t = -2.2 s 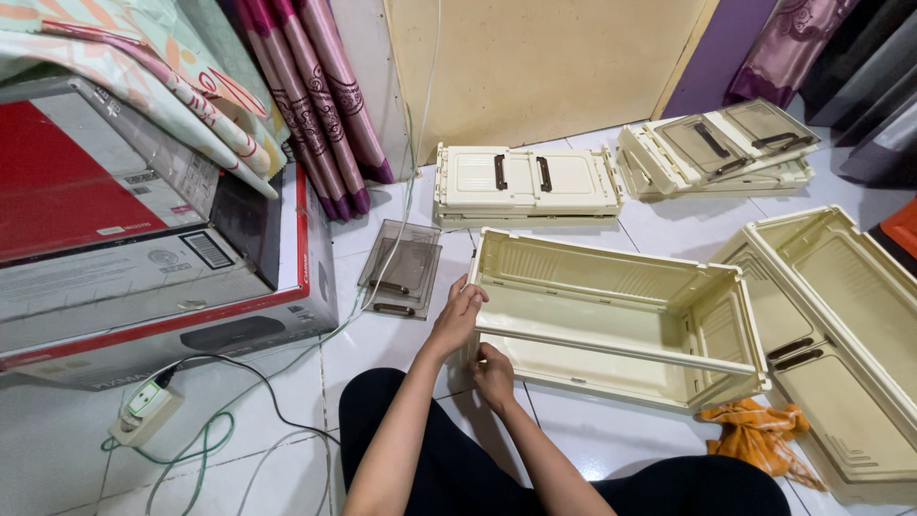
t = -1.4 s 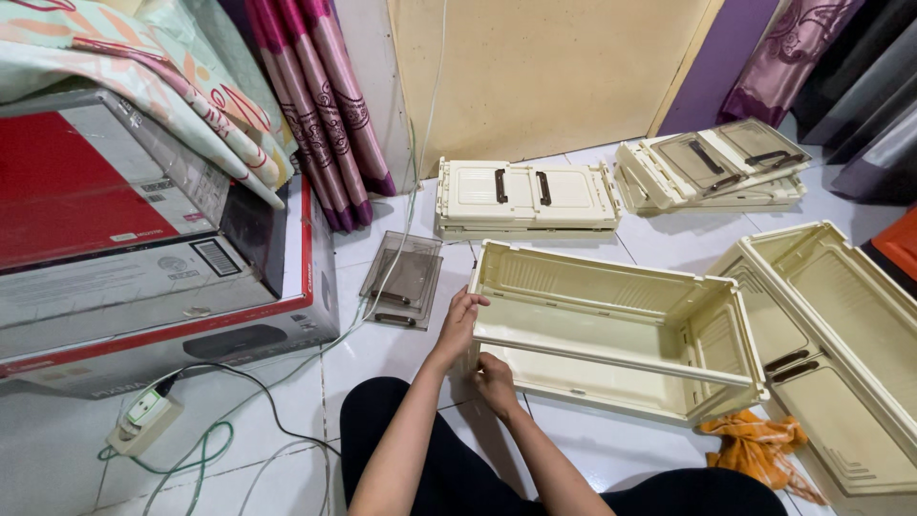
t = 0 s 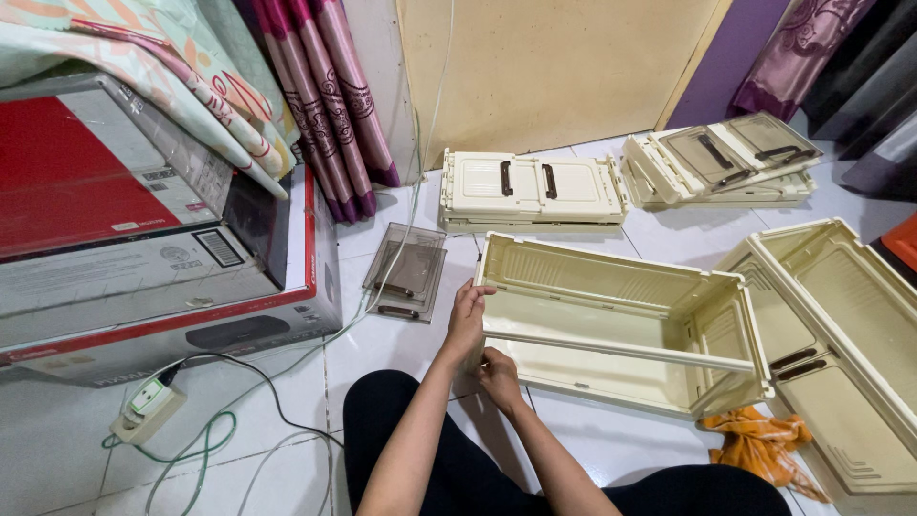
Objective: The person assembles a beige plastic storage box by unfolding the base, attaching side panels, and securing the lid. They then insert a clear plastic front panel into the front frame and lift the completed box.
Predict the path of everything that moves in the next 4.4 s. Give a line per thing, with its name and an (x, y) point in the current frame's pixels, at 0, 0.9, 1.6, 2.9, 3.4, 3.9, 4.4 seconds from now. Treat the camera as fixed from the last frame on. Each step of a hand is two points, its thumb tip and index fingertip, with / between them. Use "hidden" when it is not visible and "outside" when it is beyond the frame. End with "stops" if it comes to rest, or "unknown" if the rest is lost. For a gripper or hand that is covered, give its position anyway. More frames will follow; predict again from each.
beige plastic storage box: (616, 322) (616, 322) (616, 321) (588, 313) (573, 296) stops
left hand: (480, 299)/(493, 294) (482, 296)/(493, 288) (481, 291)/(491, 285) (621, 349)/(640, 337) (642, 401)/(656, 381) (658, 400)/(666, 387) (675, 398)/(667, 383)
right hand: (475, 367)/(476, 361) (471, 348)/(472, 341) (473, 348)/(472, 338) (726, 399)/(729, 370) (676, 417)/(692, 385) (687, 402)/(695, 379) (689, 398)/(697, 370)

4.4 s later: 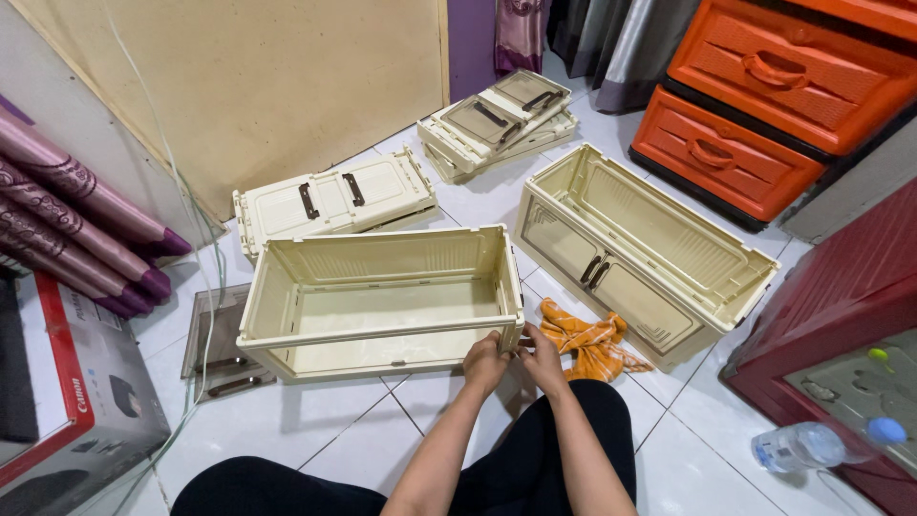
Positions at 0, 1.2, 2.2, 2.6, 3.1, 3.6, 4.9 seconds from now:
beige plastic storage box: (385, 302) (384, 305) (383, 306) (384, 306) (381, 306) (389, 306) (406, 289)
left hand: (511, 353)/(501, 343) (514, 326)/(514, 297) (514, 329)/(510, 321) (518, 328)/(512, 321) (390, 312)/(367, 291) (256, 342)/(244, 327) (204, 392)/(210, 391)
right hand: (520, 348)/(517, 321) (514, 339)/(528, 308) (518, 339)/(524, 310) (513, 345)/(526, 309) (480, 337)/(501, 305) (411, 334)/(397, 323) (237, 400)/(222, 396)

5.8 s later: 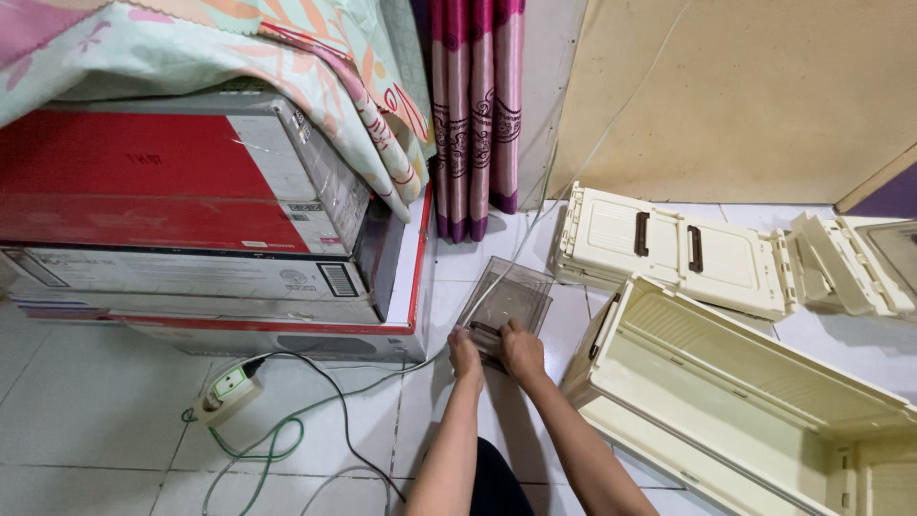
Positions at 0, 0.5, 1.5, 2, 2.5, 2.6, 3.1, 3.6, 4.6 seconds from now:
clear door panel with brown handle: (506, 302) (546, 309) (752, 491) outside outside outside outside outside outside
left hand: (457, 327)/(456, 329) (445, 323)/(468, 321) (658, 481)/(670, 462) outside outside outside outside outside outside
right hand: (504, 343)/(506, 336) (527, 356)/(528, 351) outside outside outside outside outside outside outside

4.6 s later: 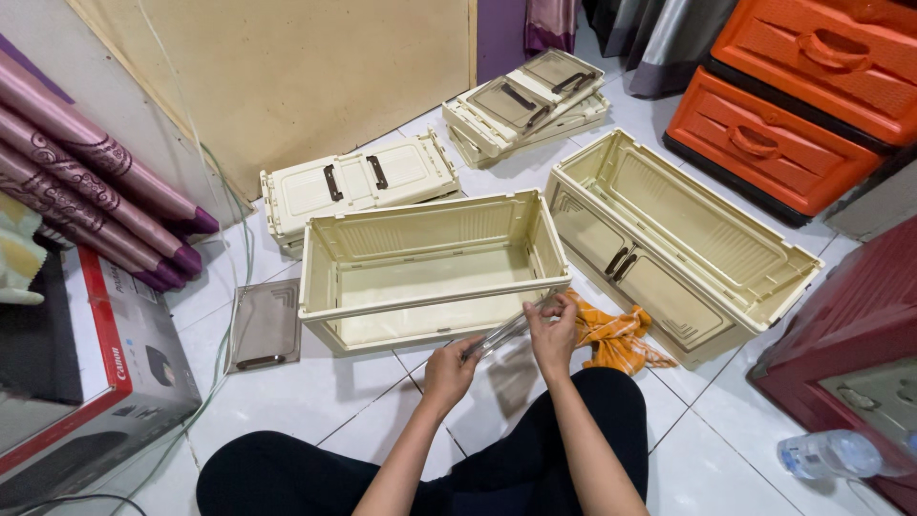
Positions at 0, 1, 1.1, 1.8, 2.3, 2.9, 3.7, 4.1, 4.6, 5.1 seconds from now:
clear door panel with brown handle: (513, 328) (529, 356) (530, 355) (540, 351) (534, 349) (536, 339) (504, 314) (499, 307) (502, 314) (503, 315)
left hand: (481, 354)/(483, 336) (546, 289)/(545, 268) (549, 290)/(549, 272) (548, 291)/(543, 279) (551, 286)/(545, 272) (500, 297)/(501, 271) (442, 316)/(438, 291) (438, 307)/(436, 293) (445, 312)/(436, 298) (447, 313)/(436, 296)
right hand: (528, 303)/(558, 295) (526, 320)/(550, 292) (528, 320)/(551, 290) (532, 320)/(549, 288) (535, 316)/(554, 283) (527, 314)/(557, 291) (503, 293)/(534, 288) (471, 336)/(472, 329) (462, 329)/(465, 321) (459, 330)/(466, 324)

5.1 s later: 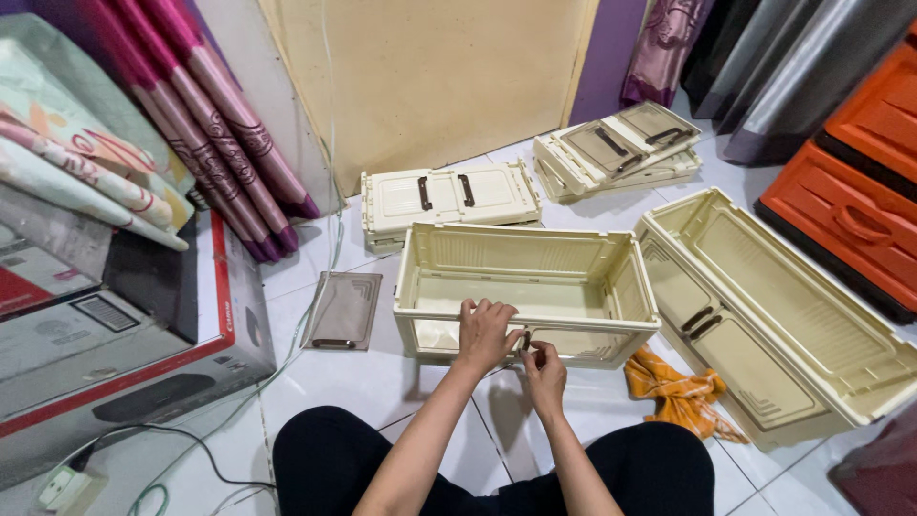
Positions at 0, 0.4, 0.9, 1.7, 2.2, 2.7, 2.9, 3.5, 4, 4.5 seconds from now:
clear door panel with brown handle: (342, 311) (342, 311) (350, 315) (350, 319) (363, 293) (372, 311) (408, 329) (487, 382) (478, 381) (477, 379)
left hand: (522, 332)/(515, 314) (413, 302)/(404, 304) (310, 344)/(316, 341) (294, 349)/(304, 346) (330, 328)/(342, 326) (345, 329)/(344, 320) (373, 341)/(369, 333) (397, 353)/(393, 336) (402, 357)/(401, 341) (404, 355)/(403, 342)
right hand: (525, 352)/(532, 347) (468, 361)/(472, 365) (371, 358)/(370, 351) (360, 351)/(354, 349) (360, 340)/(360, 340) (405, 371)/(403, 346) (438, 366)/(476, 329) (515, 404)/(514, 395) (502, 403)/(501, 394) (501, 394)/(501, 387)

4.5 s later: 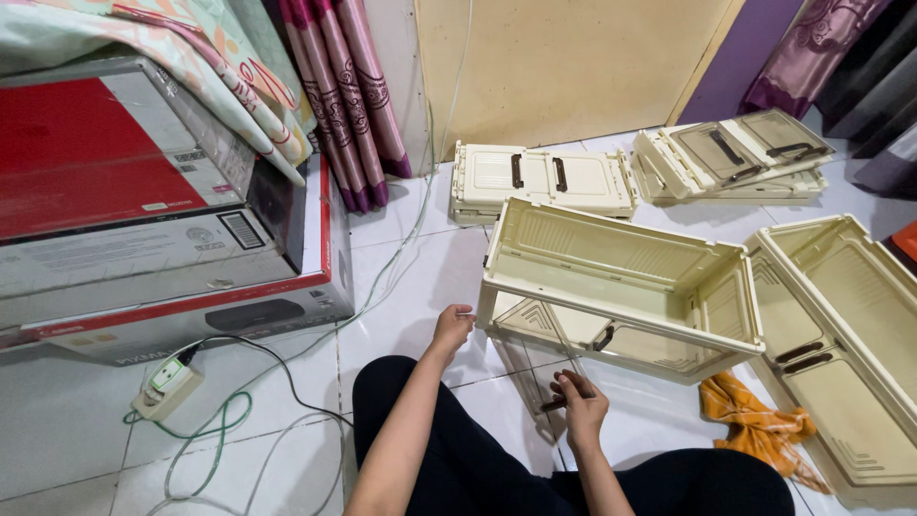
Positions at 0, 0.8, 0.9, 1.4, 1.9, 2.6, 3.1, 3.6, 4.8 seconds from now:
clear door panel with brown handle: (539, 358) (535, 357) (533, 357) (532, 351) (532, 344) (534, 345) (539, 342) (539, 341) (544, 321)
left hand: (471, 320)/(471, 308) (505, 304)/(505, 272) (513, 304)/(518, 277) (517, 296)/(516, 286) (491, 292)/(509, 284) (492, 297)/(500, 288) (497, 296)/(498, 288) (494, 295)/(498, 290) (507, 296)/(508, 281)
right hand: (563, 378)/(563, 372) (553, 378)/(554, 371) (550, 378)/(552, 371) (536, 341)/(544, 311) (528, 326)/(507, 300) (527, 324)/(505, 297) (527, 322)/(506, 299) (526, 319)/(510, 301) (617, 339)/(624, 321)

